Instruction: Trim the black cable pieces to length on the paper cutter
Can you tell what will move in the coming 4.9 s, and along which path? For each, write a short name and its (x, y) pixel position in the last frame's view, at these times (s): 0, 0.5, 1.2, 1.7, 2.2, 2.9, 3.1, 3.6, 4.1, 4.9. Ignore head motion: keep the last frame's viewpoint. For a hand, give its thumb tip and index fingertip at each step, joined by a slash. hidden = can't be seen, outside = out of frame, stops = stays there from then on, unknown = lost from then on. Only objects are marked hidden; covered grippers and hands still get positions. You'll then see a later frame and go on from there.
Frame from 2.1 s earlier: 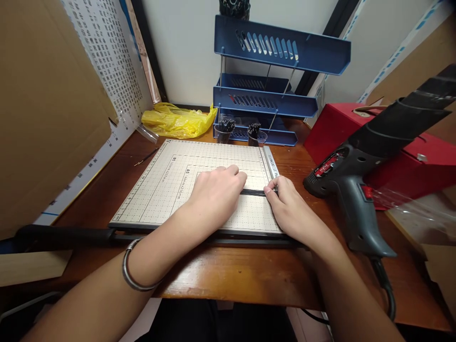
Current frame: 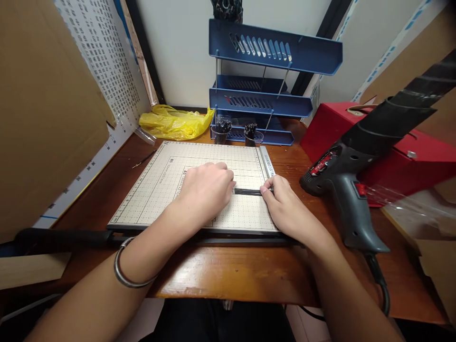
bundle of black cable pieces: (247, 192) (247, 192) (251, 192) (253, 192) (258, 192) (252, 192) (252, 191) (261, 193) (262, 193) (257, 193)
left hand: (232, 180)/(227, 185) (231, 181)/(225, 186) (244, 192)/(241, 193) (245, 192)/(243, 195) (278, 231)/(255, 189) (287, 246)/(259, 189) (286, 247)/(261, 187) (283, 252)/(258, 189) (282, 251)/(259, 189) (281, 251)/(263, 191)
right hand: (263, 186)/(264, 192) (262, 185)/(264, 193) (264, 186)/(265, 192) (264, 186)/(264, 192) (265, 185)/(264, 191) (264, 186)/(265, 192) (265, 186)/(265, 191) (275, 177)/(275, 178) unknown

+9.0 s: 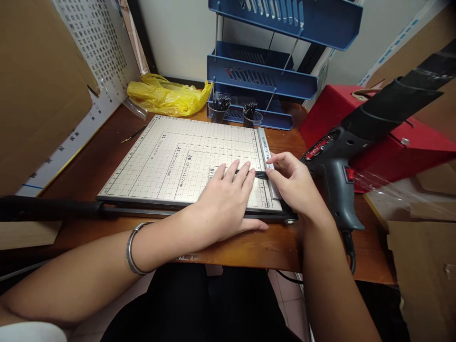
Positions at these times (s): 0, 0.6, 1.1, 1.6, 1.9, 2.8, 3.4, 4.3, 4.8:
bundle of black cable pieces: (256, 175) (257, 174) (255, 171) (254, 171) (259, 171) (260, 169) (265, 167) (256, 170) (250, 172)
single black cable piece: hidden hidden hidden hidden hidden (252, 194) (260, 174) (272, 173) (270, 167)
left hand: (270, 227)/(253, 170) (267, 193)/(253, 174) (266, 191)/(252, 183) (264, 197)/(253, 181) (260, 179)/(257, 168) (253, 173)/(249, 177) (263, 176)/(260, 179) (273, 180)/(271, 185) (270, 172)/(269, 178)
right hand: (267, 172)/(269, 164) (266, 174)/(263, 178) (264, 173)/(262, 178) (269, 170)/(266, 174) (267, 173)/(264, 176) (263, 192)/(261, 195) (271, 175)/(267, 174) (278, 173)/(281, 175) (273, 175)/(276, 175)

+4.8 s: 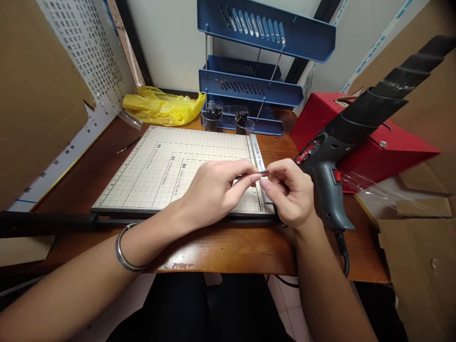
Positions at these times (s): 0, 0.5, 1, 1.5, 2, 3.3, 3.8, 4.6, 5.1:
bundle of black cable pieces: (241, 177) (241, 177) (241, 177) (241, 177) (241, 177) (241, 177) (246, 180) stops
single black cable piece: (259, 173) (259, 176) (259, 177) (259, 173) (258, 171) (254, 171) (248, 175) hidden hidden
left hand: (260, 179)/(260, 184) (260, 181)/(259, 184) (259, 184)/(260, 178) (257, 179)/(257, 180) (256, 177)/(257, 177) (245, 178)/(244, 174) (236, 182)/(236, 185) (239, 178)/(238, 181) (243, 180)/(238, 183)
right hand: (263, 181)/(266, 181) (266, 173)/(266, 181) (269, 171)/(268, 184) (266, 173)/(262, 177) (262, 176)/(263, 174) (266, 168)/(266, 175) (258, 176)/(258, 184) (265, 176)/(253, 176) (260, 179)/(256, 163)

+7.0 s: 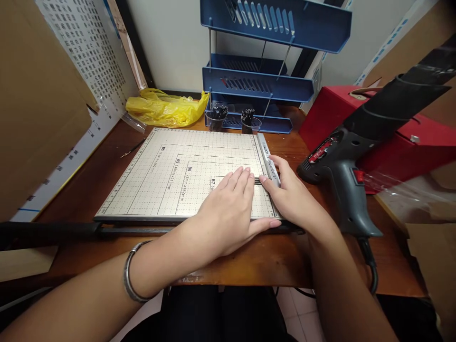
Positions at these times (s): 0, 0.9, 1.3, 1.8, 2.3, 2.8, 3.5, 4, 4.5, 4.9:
bundle of black cable pieces: (256, 181) (257, 181) (259, 180) (258, 180) (249, 181) (247, 182) (246, 181) (251, 182) (246, 182) (245, 182)
left hand: (280, 223)/(254, 176) (281, 224)/(255, 176) (281, 223)/(255, 176) (282, 230)/(257, 176) (284, 242)/(258, 177) (286, 235)/(260, 176) (282, 241)/(263, 183) (268, 234)/(263, 180) (257, 232)/(239, 182) (254, 224)/(235, 179)

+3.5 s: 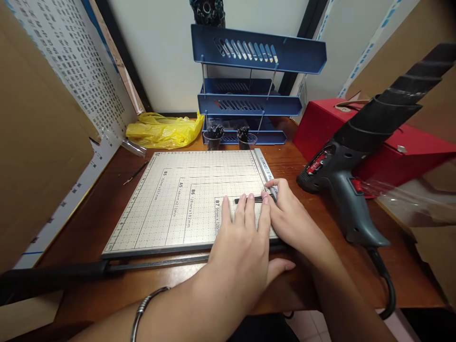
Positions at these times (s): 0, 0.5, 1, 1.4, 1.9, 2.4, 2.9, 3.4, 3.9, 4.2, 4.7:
left hand: (294, 261)/(267, 201) (278, 254)/(267, 199) (268, 253)/(243, 201) (264, 245)/(239, 199) (224, 197)/(220, 174) (228, 198)/(222, 178) stops

